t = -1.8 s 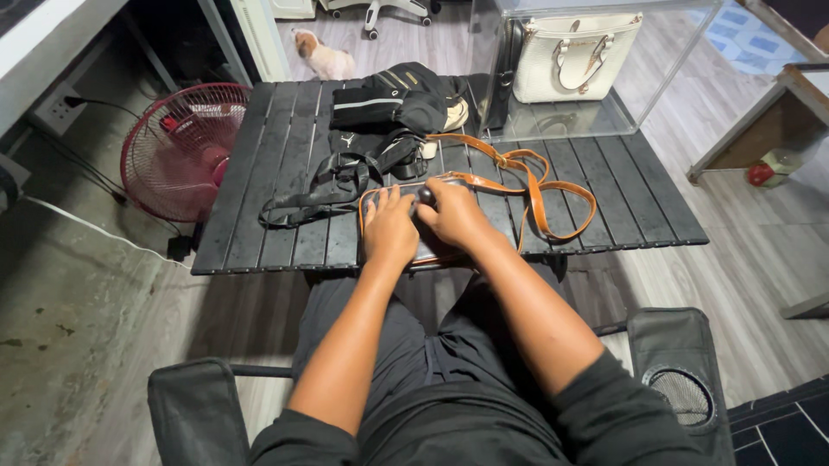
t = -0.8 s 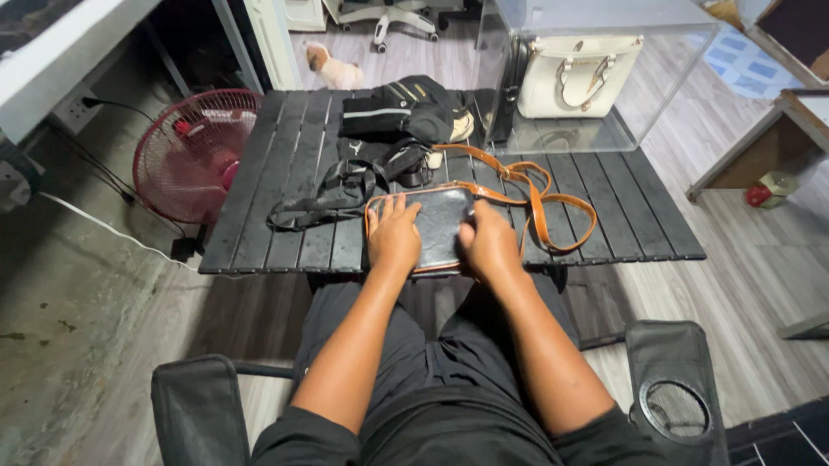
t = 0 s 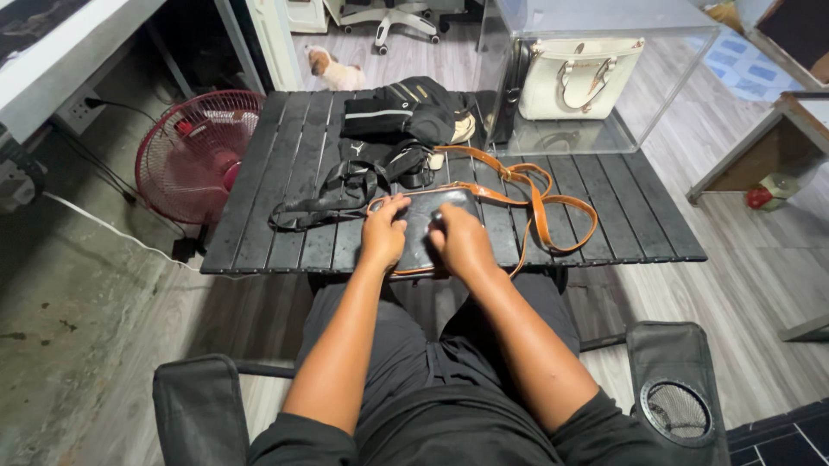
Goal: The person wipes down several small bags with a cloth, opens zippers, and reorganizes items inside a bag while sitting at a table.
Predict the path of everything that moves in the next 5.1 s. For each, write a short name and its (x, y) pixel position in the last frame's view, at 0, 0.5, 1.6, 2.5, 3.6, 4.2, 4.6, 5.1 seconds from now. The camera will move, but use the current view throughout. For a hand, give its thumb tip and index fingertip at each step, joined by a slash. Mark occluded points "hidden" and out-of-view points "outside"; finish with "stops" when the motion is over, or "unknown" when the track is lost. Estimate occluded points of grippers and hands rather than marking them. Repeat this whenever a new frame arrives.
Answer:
small dark-handled cleaning brush: (437, 223) (421, 229) (473, 232) (446, 231) (424, 245) (424, 232) (430, 223) (439, 233)
left hand: (402, 225)/(408, 203) (396, 227)/(406, 202) (437, 236)/(415, 201) (429, 231)/(416, 202) (405, 222)/(408, 200) (398, 221)/(407, 201) (403, 213)/(408, 202) (414, 219)/(413, 204)
right hand: (427, 234)/(438, 222) (412, 241)/(419, 229) (469, 234)/(476, 221) (439, 236)/(448, 220) (421, 244)/(425, 231) (423, 237)/(426, 222) (419, 236)/(425, 228) (437, 241)/(441, 223)

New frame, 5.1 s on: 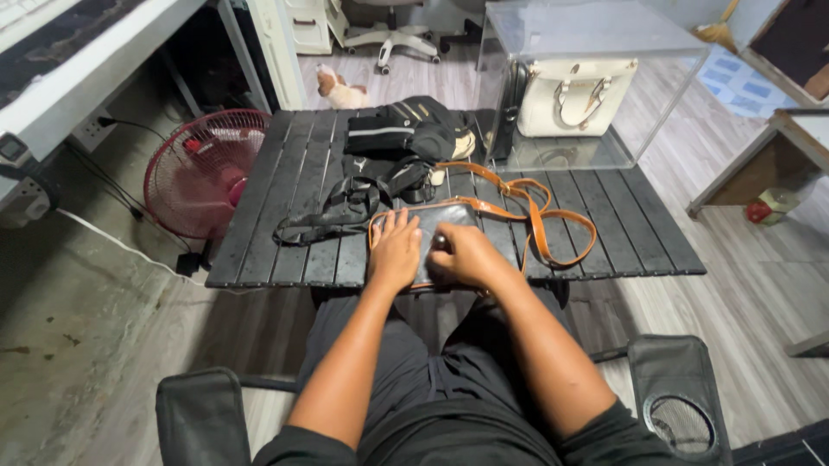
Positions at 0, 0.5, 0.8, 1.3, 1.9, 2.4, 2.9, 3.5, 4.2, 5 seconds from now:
small dark-handled cleaning brush: (440, 243) (469, 233) (473, 242) (470, 232) (451, 229) (464, 231) (447, 247) (453, 241) (444, 222) (398, 252)
left hand: (416, 231)/(415, 216) (430, 242)/(415, 214) (431, 243)/(415, 214) (430, 240)/(415, 212) (420, 236)/(416, 215) (418, 238)/(414, 216) (418, 237)/(414, 215) (419, 236)/(414, 215) (394, 220)/(406, 218) (401, 257)/(397, 228)
right hand: (438, 251)/(442, 234) (461, 243)/(471, 231) (469, 248)/(478, 236) (462, 240)/(471, 227) (440, 236)/(452, 226) (451, 244)/(458, 230) (442, 256)/(446, 245) (440, 254)/(447, 245) (430, 235)/(434, 222) (431, 271)/(428, 226)

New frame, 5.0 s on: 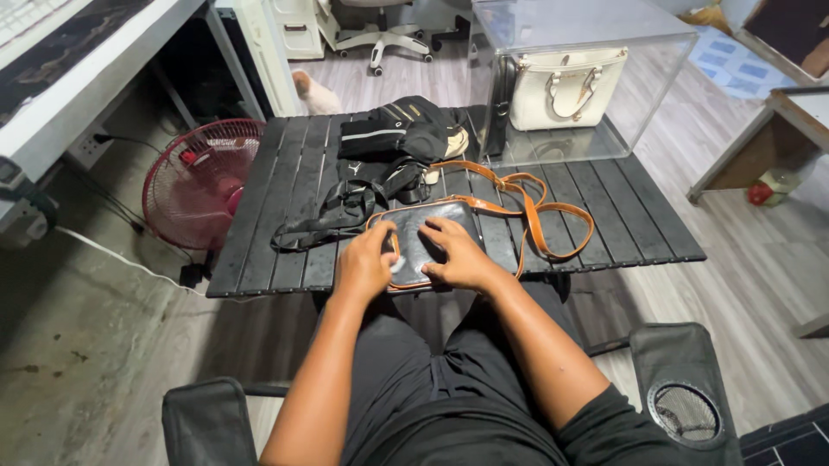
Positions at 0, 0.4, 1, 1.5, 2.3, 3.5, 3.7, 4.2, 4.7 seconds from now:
small dark-handled cleaning brush: (391, 254) (385, 279) (374, 262) (372, 239) (368, 204) (397, 217) (425, 239) (455, 223) (452, 239)
left hand: (394, 259)/(390, 230) (387, 279)/(379, 261) (378, 270)/(371, 250) (373, 278)/(381, 257) (374, 216)/(375, 203) (394, 222)/(401, 201) (417, 246)/(419, 215) (423, 249)/(422, 223) (419, 245)/(422, 224)
right hand: (426, 271)/(422, 227) (419, 270)/(415, 230) (420, 270)/(416, 231) (423, 268)/(419, 228) (423, 269)/(418, 229) (420, 270)/(418, 226) (418, 261)/(416, 222) (453, 222)/(454, 213) (437, 246)/(449, 241)

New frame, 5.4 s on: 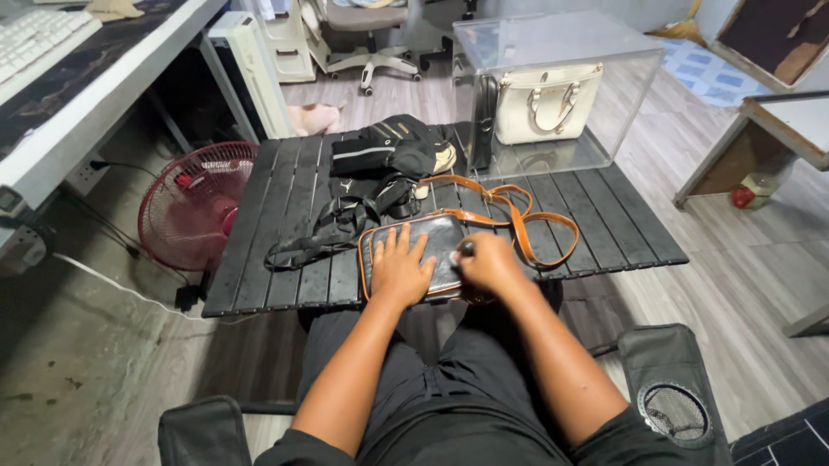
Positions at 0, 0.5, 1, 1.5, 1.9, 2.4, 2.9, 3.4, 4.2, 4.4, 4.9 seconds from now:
small dark-handled cleaning brush: (464, 252) (456, 261) (444, 247) (456, 257) (462, 254) (439, 262) (441, 252) (440, 253) (428, 265) (431, 255) (450, 240)
left hand: (433, 259)/(422, 233) (426, 254)/(422, 229) (420, 250)/(416, 230) stops
right hand: (455, 259)/(460, 252) (446, 268)/(452, 258) (438, 256)/(442, 246) (444, 271)/(449, 259) (450, 270)/(454, 261) (439, 269)/(439, 258) (433, 259)/(441, 252) (429, 264)/(435, 250) (421, 273)/(431, 258) (426, 259)/(434, 246) (437, 251)/(445, 240)

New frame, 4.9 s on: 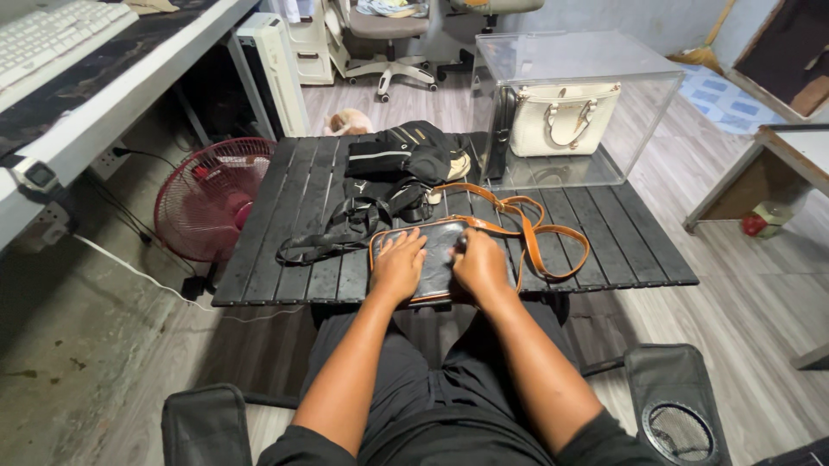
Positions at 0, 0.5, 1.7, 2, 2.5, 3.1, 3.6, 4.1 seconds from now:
small dark-handled cleaning brush: (460, 246) (441, 267) (453, 246) (458, 246) (429, 269) (449, 247) (431, 272) (441, 253)
left hand: (424, 253)/(424, 238) (421, 252)/(423, 238) (421, 251)/(424, 237) (422, 252)/(424, 239) (413, 245)/(420, 236) (412, 241)/(419, 237) (403, 233)/(418, 237) (404, 234)/(420, 238)
right hand: (446, 256)/(455, 245) (433, 278)/(440, 265) (442, 251)/(454, 238) (450, 257)/(457, 246) (427, 276)/(432, 265) (439, 253)/(449, 244) (424, 281)/(430, 268) (433, 260)/(439, 249)

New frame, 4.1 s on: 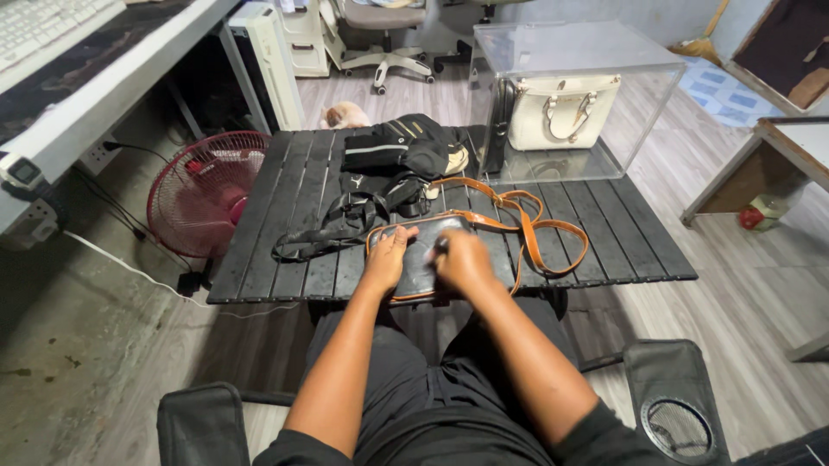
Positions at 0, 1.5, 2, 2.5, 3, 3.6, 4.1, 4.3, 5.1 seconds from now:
small dark-handled cleaning brush: (438, 247) (469, 247) (432, 256) (423, 249) (402, 257) (392, 255) (382, 246) (393, 248) (386, 240)
left hand: (401, 228)/(416, 232) (436, 267)/(427, 235) (416, 244)/(419, 227) (426, 264)/(424, 245) (404, 263)/(403, 250) (387, 257)/(389, 246) (378, 251)/(386, 237) (382, 255)/(393, 242) (387, 242)/(386, 234)
right hand: (430, 254)/(436, 243) (458, 265)/(463, 255) (425, 268)/(433, 253) (418, 270)/(422, 233) (423, 279)/(427, 233) (429, 263)/(426, 238) (427, 252)/(426, 237) stops

